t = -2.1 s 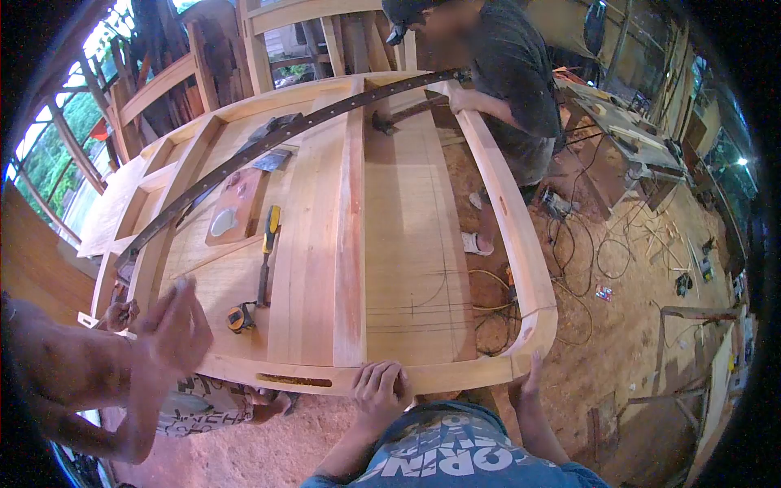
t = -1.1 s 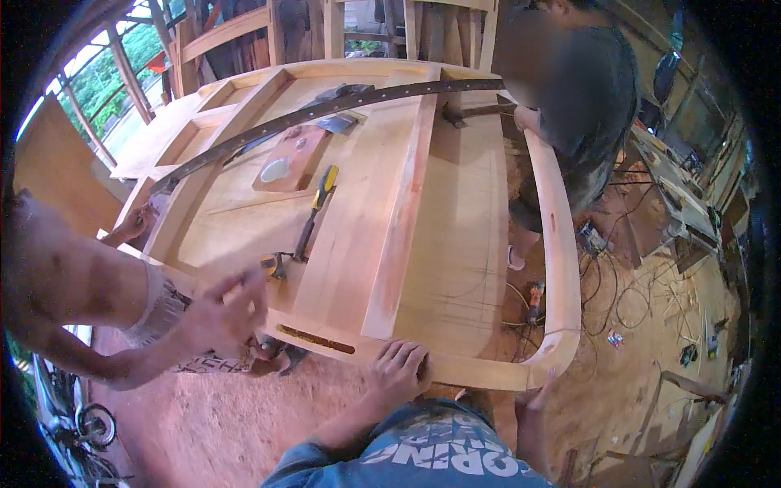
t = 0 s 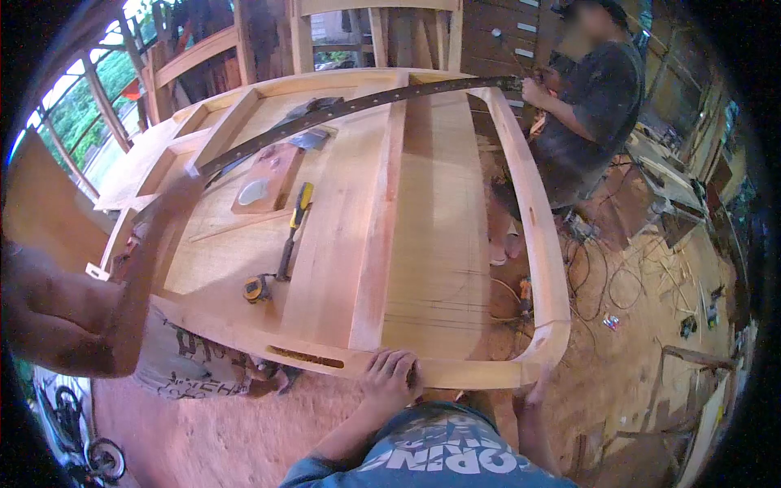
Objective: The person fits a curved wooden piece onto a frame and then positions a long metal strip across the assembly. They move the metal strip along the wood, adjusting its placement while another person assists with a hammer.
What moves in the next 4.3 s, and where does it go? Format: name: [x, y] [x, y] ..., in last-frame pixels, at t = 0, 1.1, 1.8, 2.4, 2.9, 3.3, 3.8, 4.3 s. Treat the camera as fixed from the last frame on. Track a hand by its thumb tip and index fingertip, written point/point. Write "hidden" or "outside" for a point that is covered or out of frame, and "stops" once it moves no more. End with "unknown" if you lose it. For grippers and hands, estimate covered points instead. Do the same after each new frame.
wooden frame with rounded corner: [383, 217] [380, 222] [381, 217] [413, 207] [405, 219] [397, 208] [391, 209] [390, 211]
right hand: [549, 365]/[534, 349] [550, 365]/[536, 350] [549, 366]/[536, 353] [538, 361]/[531, 354] [526, 363]/[519, 355] [535, 363]/[527, 356] stops

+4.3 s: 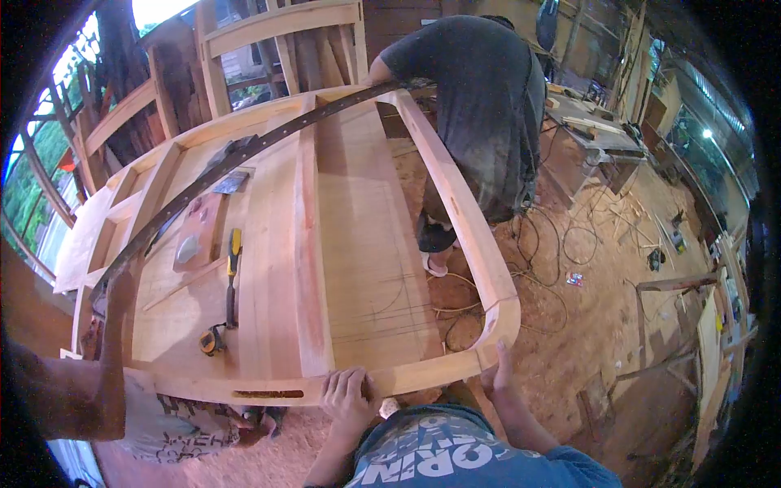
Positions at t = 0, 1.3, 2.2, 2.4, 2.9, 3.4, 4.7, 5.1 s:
wooden frame with rounded corner: [309, 238] [289, 252] [284, 238] [289, 240] [286, 240] [278, 229] [258, 254] [269, 224]
left hand: [367, 377]/[362, 371] [270, 370]/[265, 370] stops
right hand: [498, 346]/[486, 338] [447, 351]/[453, 341] [374, 379]/[386, 358] [390, 375]/[400, 357] [386, 372]/[397, 355] [406, 382]/[405, 355] [398, 380]/[393, 366] [393, 378]/[388, 364]

